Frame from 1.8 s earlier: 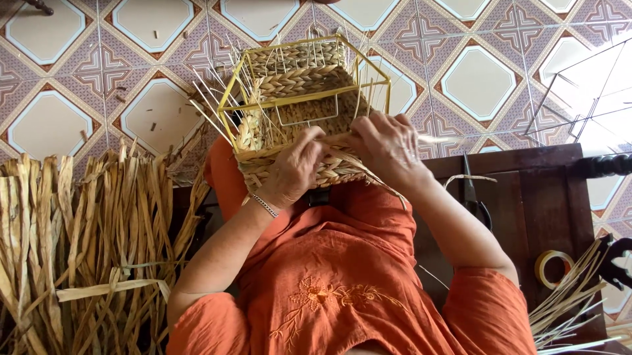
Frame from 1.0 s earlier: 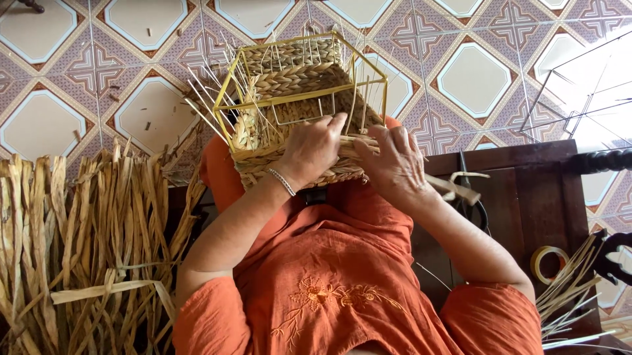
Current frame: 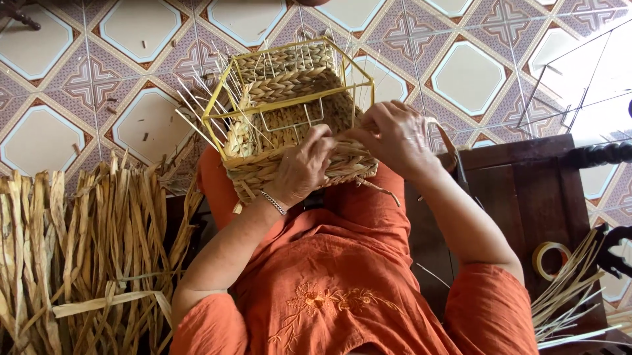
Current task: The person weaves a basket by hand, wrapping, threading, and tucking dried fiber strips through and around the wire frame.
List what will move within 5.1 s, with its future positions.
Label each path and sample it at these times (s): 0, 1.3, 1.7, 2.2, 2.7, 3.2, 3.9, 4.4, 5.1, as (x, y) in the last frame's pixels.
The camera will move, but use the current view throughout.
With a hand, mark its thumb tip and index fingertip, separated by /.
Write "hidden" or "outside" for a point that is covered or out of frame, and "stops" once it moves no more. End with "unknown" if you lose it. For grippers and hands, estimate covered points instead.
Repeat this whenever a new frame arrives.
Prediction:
dried fiber strip: (439, 133) (467, 162) (439, 119) (377, 152) (367, 156) (389, 90) (409, 115) (340, 105) (413, 113)
dried fiber strip: (351, 153) (363, 151) (394, 161) (379, 132) (394, 137) (373, 140) (382, 144) (390, 142) (406, 141)
left hand: (331, 144)/(332, 142) (356, 154)/(347, 138) (339, 142)/(342, 137) (347, 122)/(336, 86) (356, 124)/(360, 107) (350, 139)/(355, 120) (343, 135)/(355, 126) (350, 131)/(353, 125) (321, 148)/(323, 144)
right hand: (347, 134)/(362, 127) (373, 116)/(377, 119) (357, 130)/(384, 124) (370, 137)/(394, 128) (398, 97)/(402, 97) (370, 112)/(360, 102) (372, 113)/(365, 104) (422, 106)/(419, 99) (486, 86)/(483, 91)

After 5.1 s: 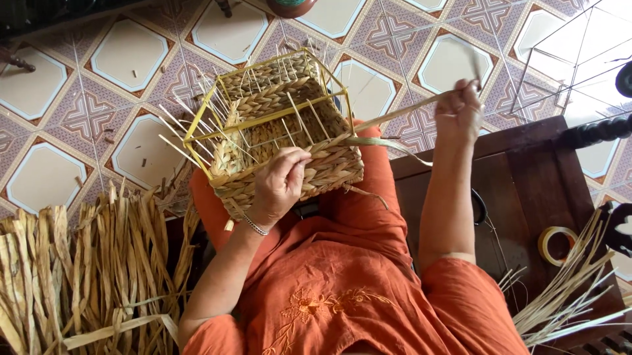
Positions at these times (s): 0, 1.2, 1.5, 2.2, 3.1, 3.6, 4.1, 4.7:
woven basket with yellow wire frame: (274, 131) (269, 134) (268, 133) (267, 137) (262, 136) stops
dried fiber strip: (395, 114) (282, 187) (301, 213) (286, 215) (289, 214) (275, 219) (273, 177) (281, 171)
dried fiber strip: (387, 144) (409, 116) (395, 96) (333, 91) (327, 137) (291, 152) (319, 150) (293, 188)
left hand: (305, 158)/(305, 155) (324, 159)/(330, 153) (331, 176)/(341, 169) (339, 124)/(317, 91) (318, 154)/(318, 147) (271, 155)/(263, 156) (321, 140)/(318, 123) (268, 160)/(268, 157)
right hand: (468, 80)/(465, 85) (362, 125)/(354, 122) (348, 122)/(347, 120) (342, 124)/(335, 133) (347, 130)/(358, 131) (342, 146)/(331, 133) (337, 140)/(334, 131) (322, 151)/(320, 142)

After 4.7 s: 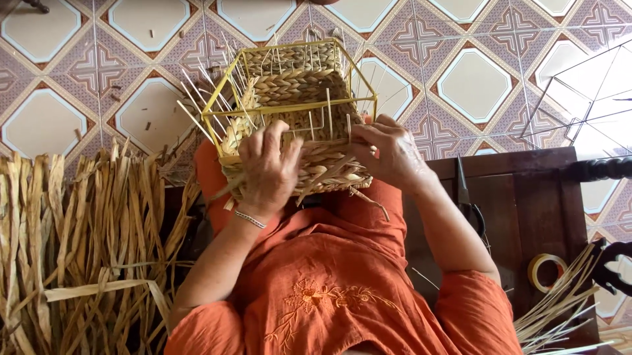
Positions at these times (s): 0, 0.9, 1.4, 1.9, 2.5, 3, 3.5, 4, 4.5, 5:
dried fiber strip: (306, 158) (291, 157) (310, 156) hidden hidden hidden hidden hidden hidden hidden
dried fiber strip: (321, 177) (330, 168) (335, 165) hidden hidden hidden hidden hidden hidden hidden
long dried fiber strip: hidden (158, 193) (231, 167) (277, 163) (271, 166) (275, 162) (317, 121) (295, 152) (307, 163) (304, 162)
left hand: (294, 145)/(296, 142) (156, 202)/(153, 204) (272, 155)/(268, 155) (345, 149)/(340, 140) (353, 151)/(354, 135) (317, 140)/(311, 138) (342, 116)/(332, 118) (334, 159)/(333, 154) (292, 157)/(292, 152) (290, 161)/(283, 146)
right hand: (351, 145)/(350, 135) (362, 129)/(366, 124) (364, 135)/(369, 134) (365, 149)/(372, 147) (367, 127)/(371, 127) (350, 140)/(345, 130) (358, 136)/(356, 127) (342, 132)/(342, 135) (337, 135)/(341, 135) (333, 129)/(342, 129)

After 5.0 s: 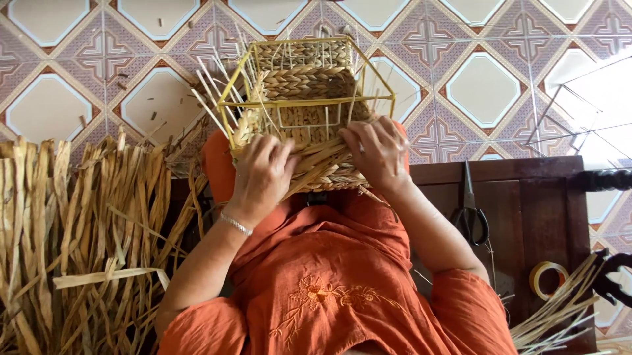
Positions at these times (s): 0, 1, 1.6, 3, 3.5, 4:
long dried fiber strip: (311, 161) (287, 118) (268, 147) (268, 138) (278, 101) (277, 115)
left hand: (296, 159)/(291, 143) (322, 139)/(318, 134) (328, 170)/(329, 169) (302, 148)/(300, 137) (303, 146)/(304, 142) (312, 141)/(310, 148)
right hand: (343, 129)/(351, 129) (347, 140)/(345, 130) (340, 135)/(336, 130) (328, 142)/(328, 141) (320, 145)/(318, 131) (320, 153)/(318, 135)

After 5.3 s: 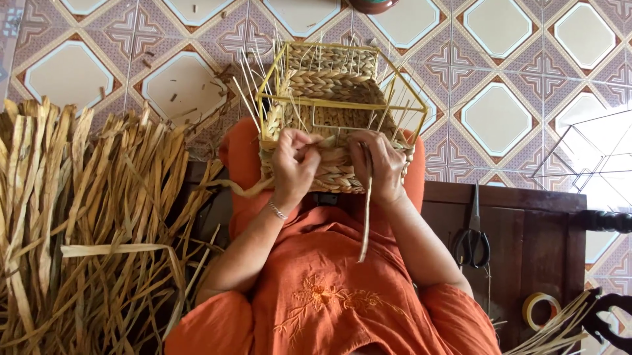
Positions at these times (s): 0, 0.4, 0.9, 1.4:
long dried fiber strip: (368, 202) (435, 166) (384, 147) (373, 146)
left hand: (313, 149)/(309, 146) (332, 145)/(329, 141) (317, 156)/(308, 144) (288, 161)/(281, 152)
right hand: (352, 140)/(356, 136) (384, 135)/(391, 130) (420, 131)/(422, 129) (342, 157)/(341, 148)

